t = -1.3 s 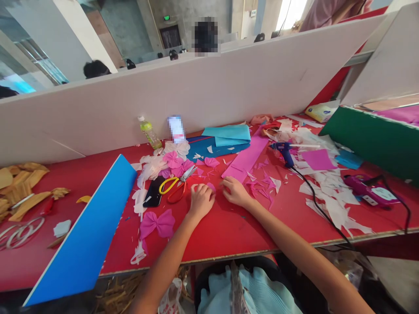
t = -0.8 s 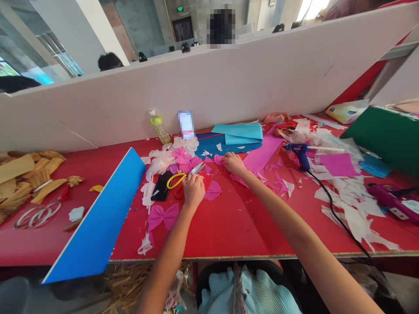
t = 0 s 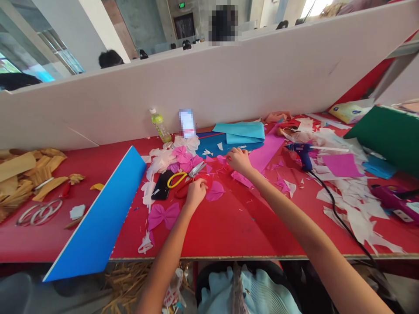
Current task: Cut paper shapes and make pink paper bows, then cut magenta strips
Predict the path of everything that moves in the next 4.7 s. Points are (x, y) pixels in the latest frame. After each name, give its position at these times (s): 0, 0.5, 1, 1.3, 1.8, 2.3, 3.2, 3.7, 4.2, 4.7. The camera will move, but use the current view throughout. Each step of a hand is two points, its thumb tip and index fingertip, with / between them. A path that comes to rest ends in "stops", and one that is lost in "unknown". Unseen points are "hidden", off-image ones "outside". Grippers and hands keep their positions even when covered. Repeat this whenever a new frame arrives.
small pink pleated paper bow wing: (223, 160) (230, 186) (231, 189) (230, 191) (231, 190) (230, 189) (237, 155) (235, 162) stops
left hand: (202, 185)/(208, 183) (215, 193)/(219, 188) (214, 190)/(216, 189) (214, 190)/(217, 189) (207, 184)/(212, 184) (204, 182)/(207, 182) (216, 190)/(217, 191) (215, 191)/(216, 193) (215, 192)/(215, 194) (212, 193)/(213, 195)
right hand: (229, 158)/(227, 160) (237, 189)/(237, 190) (237, 192)/(237, 195) (240, 192)/(238, 197) (248, 178)/(246, 181) (235, 193)/(235, 194) (240, 162)/(238, 165) (225, 191)/(223, 192) stops

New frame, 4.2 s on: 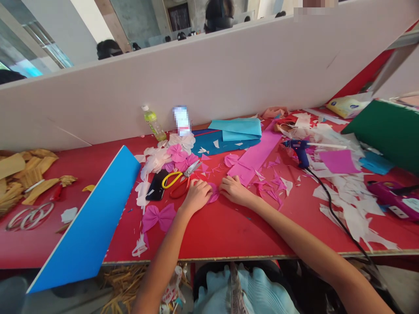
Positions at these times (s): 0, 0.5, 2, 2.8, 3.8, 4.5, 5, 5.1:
left hand: (211, 192)/(211, 193) (208, 192)/(208, 194) (212, 196)/(211, 197) (210, 198)/(209, 199) (207, 199)/(206, 200) (205, 198)/(206, 200) (212, 200)/(214, 198) (210, 199)/(214, 198)

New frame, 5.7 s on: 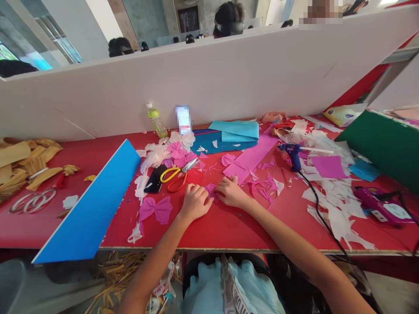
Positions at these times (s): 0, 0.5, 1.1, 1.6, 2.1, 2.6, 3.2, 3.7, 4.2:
left hand: (212, 198)/(208, 199) (209, 198)/(209, 198) (202, 193)/(204, 195) (201, 192)/(203, 194) (202, 193)/(203, 194) stops
right hand: (218, 193)/(216, 194) (220, 191)/(219, 193) (218, 185)/(216, 186) (218, 185)/(216, 185) (217, 185)/(218, 186) (211, 192)/(211, 193) (212, 191)/(212, 193) stops

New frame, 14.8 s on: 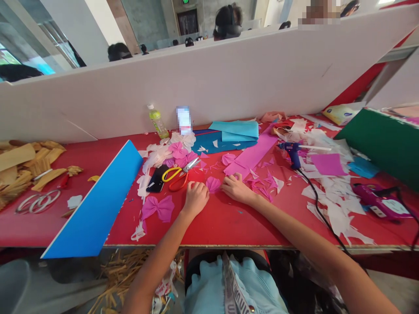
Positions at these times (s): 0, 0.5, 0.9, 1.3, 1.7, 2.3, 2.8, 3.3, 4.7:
right hand: (223, 188)/(224, 191) (223, 187)/(224, 190) (224, 189)/(223, 191) (226, 191)/(224, 191) (217, 194)/(214, 192) (213, 191)/(215, 192) (217, 193)/(220, 196) (223, 189)/(222, 190) (217, 187)/(218, 188)

